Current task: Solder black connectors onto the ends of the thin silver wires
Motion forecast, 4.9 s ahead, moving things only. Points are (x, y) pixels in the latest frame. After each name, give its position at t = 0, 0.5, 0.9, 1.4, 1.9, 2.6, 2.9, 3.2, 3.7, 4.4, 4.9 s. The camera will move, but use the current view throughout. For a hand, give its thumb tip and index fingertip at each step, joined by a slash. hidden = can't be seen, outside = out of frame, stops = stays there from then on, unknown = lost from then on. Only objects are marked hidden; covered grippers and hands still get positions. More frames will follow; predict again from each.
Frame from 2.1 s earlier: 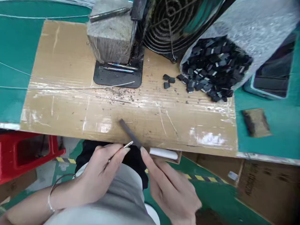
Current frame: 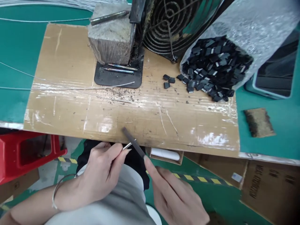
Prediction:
flat metal file: (137, 147) (131, 134) (139, 135) (133, 137) (141, 148) (134, 140) (132, 134) (131, 136) (143, 153) (136, 148) (131, 136)
left hand: (121, 149)/(115, 166) (124, 147)/(113, 168) (124, 145)/(115, 169) (122, 147)/(116, 167) (123, 147)/(117, 167) (124, 146)/(116, 167) (125, 146)/(117, 167) (125, 145)/(116, 168) (124, 145)/(115, 170) (122, 148)/(114, 168) (123, 148)/(113, 168)
right hand: (161, 171)/(149, 157) (158, 167)/(148, 153) (156, 160)/(151, 145) (152, 163)/(142, 147) (161, 175)/(158, 161) (155, 165)/(147, 149) (153, 160)/(143, 145) (155, 163)/(143, 149) (171, 177)/(162, 166) (163, 172)/(152, 158) (157, 169)/(149, 156)

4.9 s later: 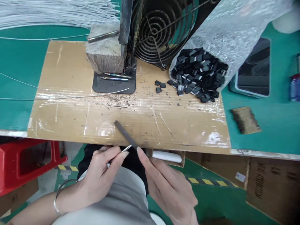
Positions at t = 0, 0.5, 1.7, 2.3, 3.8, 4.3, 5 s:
flat metal file: (129, 139) (135, 153) (129, 139) hidden (136, 151) (128, 137) (127, 137)

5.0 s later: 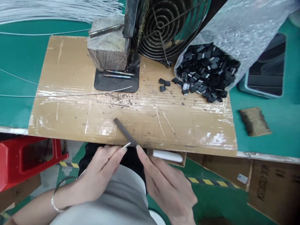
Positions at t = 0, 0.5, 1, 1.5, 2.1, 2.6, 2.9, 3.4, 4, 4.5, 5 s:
flat metal file: (129, 136) (135, 149) (133, 143) (131, 138) (132, 140) (131, 141) (129, 134) (134, 149) (128, 133) (135, 150) (132, 141)
left hand: (123, 147)/(113, 171) (124, 147)/(113, 171) (125, 146)/(111, 175) (122, 143)/(109, 175) (122, 150)/(113, 166) (121, 149)/(113, 166) (119, 150)/(116, 167) (122, 148)/(112, 166) (120, 149)/(118, 166) (120, 149)/(116, 167) (121, 150)/(114, 167)

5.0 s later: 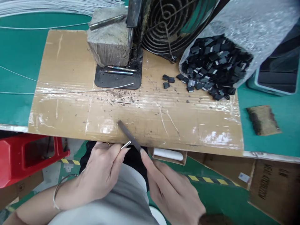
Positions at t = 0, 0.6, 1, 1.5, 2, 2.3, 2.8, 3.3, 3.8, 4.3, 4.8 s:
flat metal file: (133, 139) (134, 146) (136, 149) (131, 137) (132, 138) (129, 129) (136, 149) (132, 136) (132, 138) (137, 150) (130, 132)

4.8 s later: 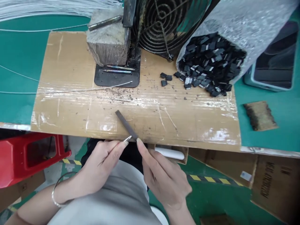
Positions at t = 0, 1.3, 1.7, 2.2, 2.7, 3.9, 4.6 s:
flat metal file: (130, 129) (135, 140) (134, 139) (131, 134) (138, 146) (128, 127) (129, 128)

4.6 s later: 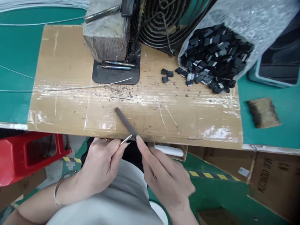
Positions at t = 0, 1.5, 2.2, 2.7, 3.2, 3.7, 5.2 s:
flat metal file: (129, 126) (129, 126) (130, 129) (131, 136) (135, 141) (127, 124) (126, 128)

